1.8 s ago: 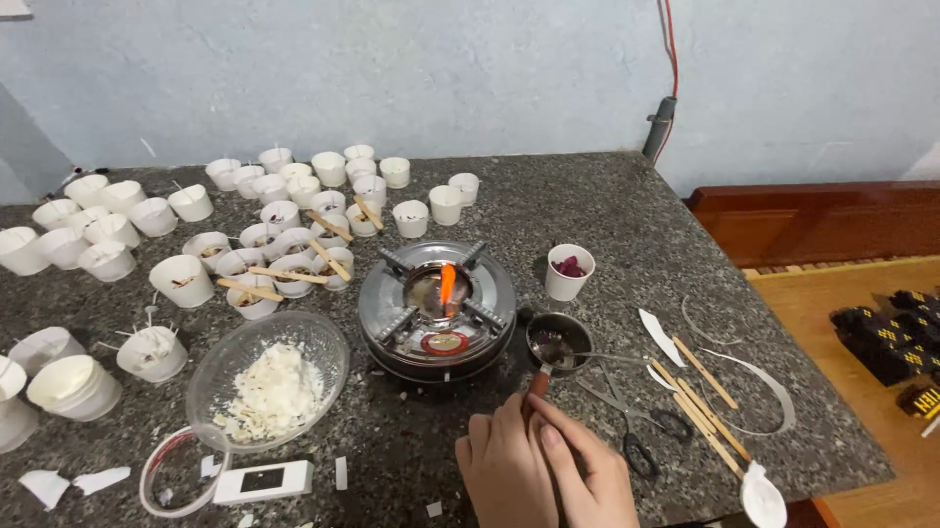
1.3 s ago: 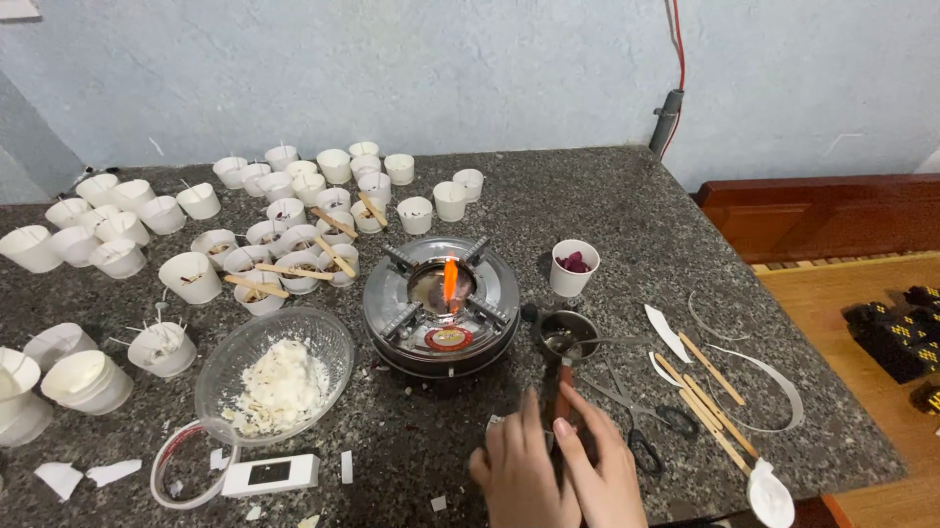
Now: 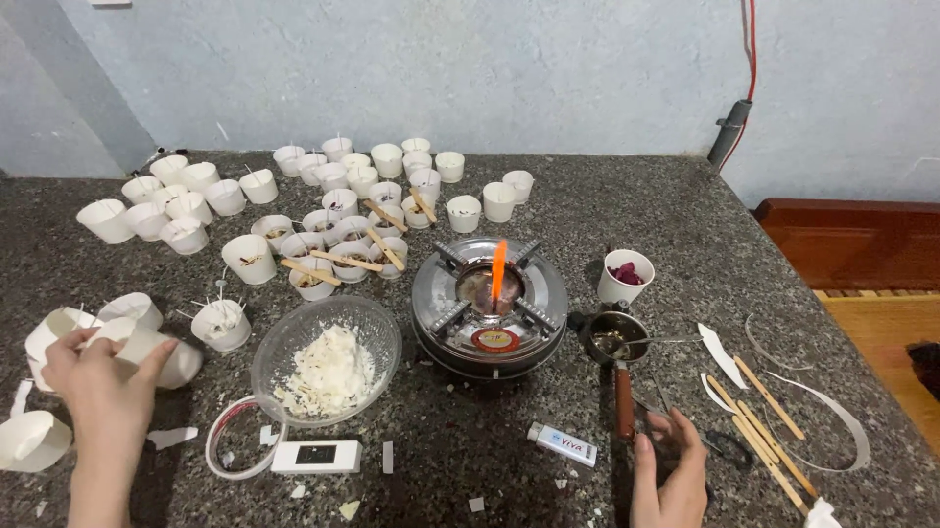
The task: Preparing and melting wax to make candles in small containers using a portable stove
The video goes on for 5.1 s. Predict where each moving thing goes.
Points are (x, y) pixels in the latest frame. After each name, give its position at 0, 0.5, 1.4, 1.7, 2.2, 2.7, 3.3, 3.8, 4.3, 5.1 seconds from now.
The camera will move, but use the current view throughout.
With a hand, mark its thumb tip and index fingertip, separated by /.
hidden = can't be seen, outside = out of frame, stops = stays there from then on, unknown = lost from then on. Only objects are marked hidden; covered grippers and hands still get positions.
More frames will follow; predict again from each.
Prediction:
stack of white paper cups: (151, 355) (192, 345) (299, 441) (141, 463) stops
candle wick with metal base: hidden hidden hidden hidden hidden (194, 310) (514, 457) (511, 462) (509, 460) (505, 456)
wooden craft stick: (737, 411) (737, 411) (737, 411) (737, 411) (737, 411) (737, 411) (737, 411) (737, 411) (737, 411) (750, 358)
left hand: (170, 343)/(118, 347) (230, 352)/(189, 340) (344, 453)/(314, 424) (160, 453)/(132, 455) (186, 307)/(163, 318) (175, 302)/(171, 321) (517, 445)/(504, 448) (511, 448)/(507, 445) (524, 448)/(515, 410) (530, 480)/(516, 430)
right hand: (645, 439)/(674, 411) (646, 439)/(678, 414) (492, 485)/(533, 417) (482, 486)/(531, 415) (490, 483)/(544, 416) (491, 479)/(542, 419) (496, 485)/(545, 424) (501, 487)/(543, 426) (596, 503)/(598, 489) (773, 405)/(776, 399)

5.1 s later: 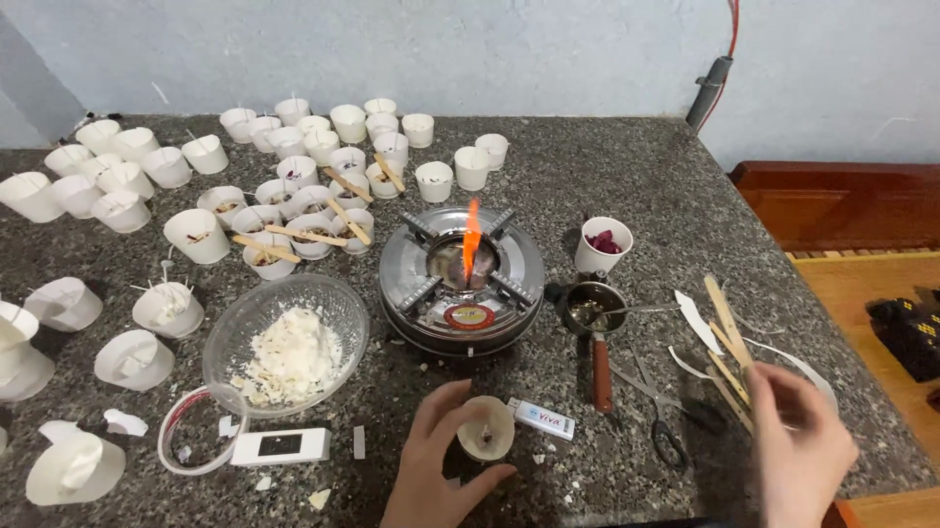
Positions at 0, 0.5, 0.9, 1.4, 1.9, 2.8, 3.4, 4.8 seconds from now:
wooden craft stick: (730, 326) (478, 421) (482, 425) (485, 424) (488, 428) (487, 415) (489, 437) (489, 437)
left hand: (508, 459)/(493, 409) (499, 457)/(491, 415) (498, 458)/(491, 410) (494, 461)/(492, 421) (489, 441)/(494, 424) (480, 460)/(461, 415) (496, 453)/(455, 406) (497, 457)/(450, 393)
right hand: (751, 372)/(754, 365) (526, 459)/(520, 453) (529, 464)/(524, 454) (528, 465)/(522, 458) (538, 461)/(527, 461) (529, 454)/(524, 450) (506, 426)/(519, 417) (613, 383)/(606, 381)

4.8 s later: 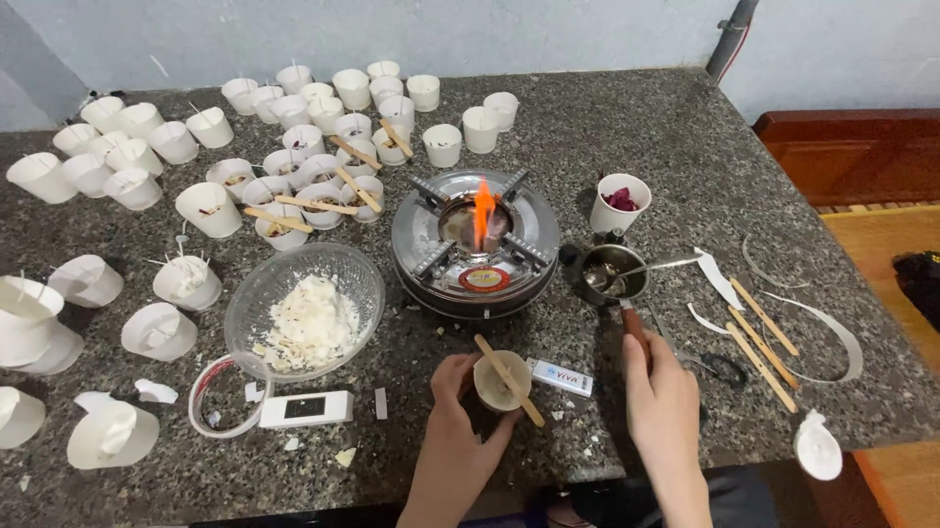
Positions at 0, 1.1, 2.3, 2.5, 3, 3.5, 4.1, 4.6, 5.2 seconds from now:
small metal pot with wooden handle: (614, 280) (577, 343) (541, 338) (541, 336) (537, 336) (537, 336) (604, 318) (601, 285) (605, 291)
metal spoon: (649, 267) (649, 267) (471, 336) (465, 337) (455, 342) (459, 339) (574, 318) (579, 310) (579, 310)
left hand: (518, 416)/(469, 357) (619, 283)/(612, 257) (488, 345)/(478, 330) (480, 346)/(471, 330) (472, 349)/(463, 330) (477, 350)/(467, 328) (577, 331)/(567, 302) (452, 376)/(456, 355) (431, 373)/(435, 354)
right hand: (634, 341)/(626, 340) (614, 416)/(611, 383) (594, 428)/(591, 386) (595, 427)/(593, 382) (597, 425)/(594, 381) (596, 426)/(593, 383) (641, 388)/(624, 399) (612, 349)/(627, 324) (627, 197)/(632, 189)

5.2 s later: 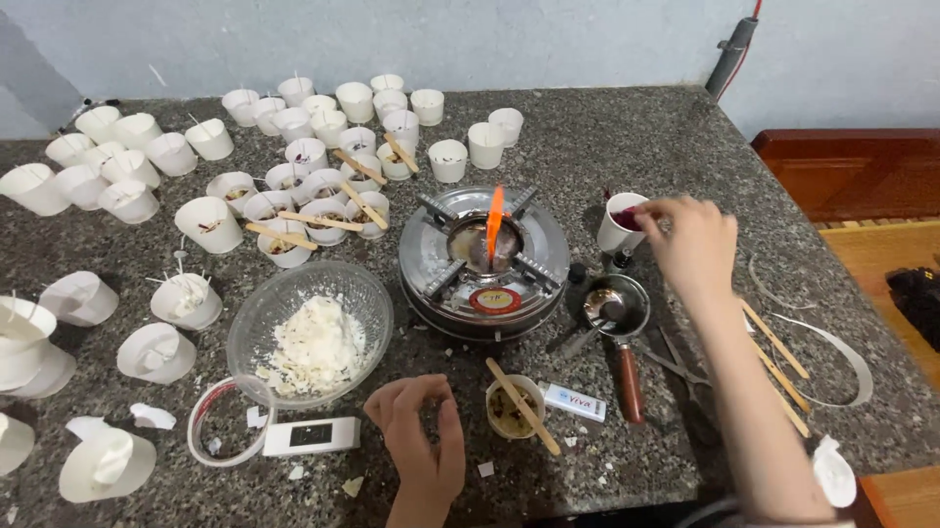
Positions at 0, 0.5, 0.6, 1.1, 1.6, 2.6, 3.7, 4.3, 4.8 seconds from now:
dried red flower petal: hidden hidden hidden (629, 202) (650, 204) (537, 458) (490, 445) (488, 414) (503, 427)
black-handled scissors: (690, 380) (690, 380) (690, 380) (690, 380) (690, 380) (690, 380) (706, 400) (760, 437) (530, 486)
left hand: (444, 399)/(446, 380) (448, 392)/(458, 382) (453, 388)/(460, 379) (456, 387)/(461, 376) (466, 390)/(468, 377) (542, 476)/(544, 445) (484, 455)/(485, 438) (486, 420)/(485, 415) (503, 427)/(500, 450)
right hand: (637, 216)/(641, 209) (659, 191)/(654, 194) (629, 204)/(634, 205) (647, 199)/(642, 201) (660, 201)/(650, 198) (539, 457)/(549, 453) (718, 431)/(730, 419) (702, 456)/(699, 453) (499, 511)/(562, 526)

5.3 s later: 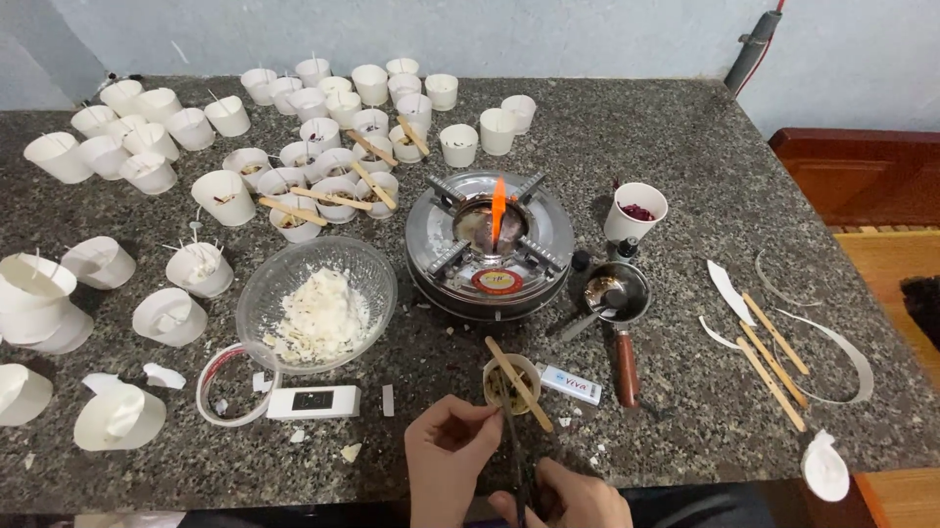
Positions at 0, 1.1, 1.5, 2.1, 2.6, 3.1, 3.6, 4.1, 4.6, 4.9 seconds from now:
left hand: (500, 411)/(492, 430) (494, 406)/(499, 414) (491, 405)/(498, 405) (496, 409)/(502, 411) (490, 405)/(496, 400) (493, 408)/(499, 401) (487, 406)/(493, 396) (493, 407)/(480, 385) (490, 404)/(483, 381) (486, 404)/(467, 373)
right hand: (492, 489)/(555, 505) (496, 476)/(548, 498) (490, 480)/(551, 500) (514, 486)/(548, 499) (492, 487)/(552, 507) (504, 480)/(550, 505) (497, 484)/(549, 509) (516, 488)/(554, 499) (495, 484)/(553, 506) (517, 489)/(559, 502)

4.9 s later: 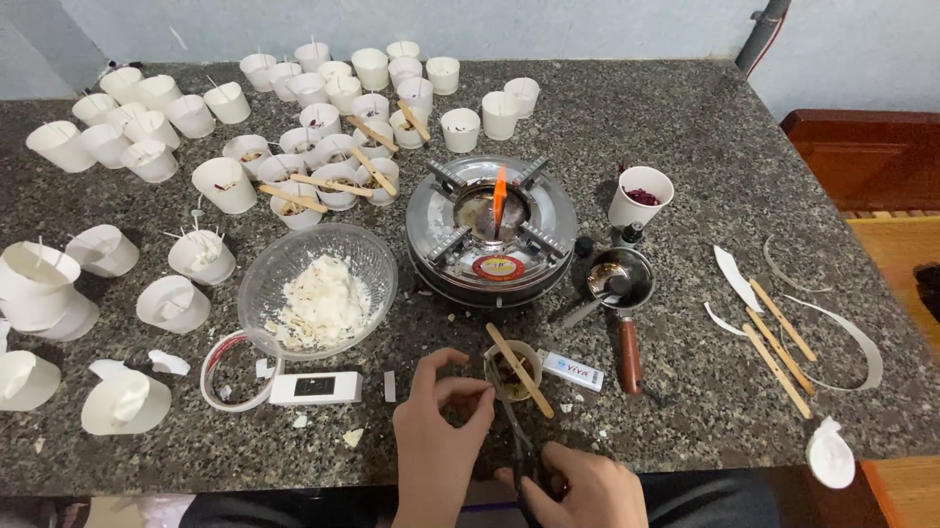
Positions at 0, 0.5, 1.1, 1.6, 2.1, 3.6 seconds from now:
white paper cup: (513, 371) (513, 371) (513, 371) (509, 373) (503, 368) (160, 190)
wooden craft stick: (520, 370) (520, 370) (520, 370) (518, 370) (512, 366) (160, 181)
black-handled scissors: (519, 433) (541, 444) (699, 395) (708, 370) (699, 360) (699, 360)
left hand: (489, 390)/(469, 359) (497, 386)/(496, 368) (490, 403)/(474, 347) (531, 398)/(485, 344) (523, 390)/(487, 349) (190, 196)/(151, 205)
right hand: (521, 474)/(562, 487) (529, 478)/(572, 493) (690, 412)/(714, 427) (707, 403)/(754, 381) (727, 378)/(786, 362) (726, 381)/(759, 374)

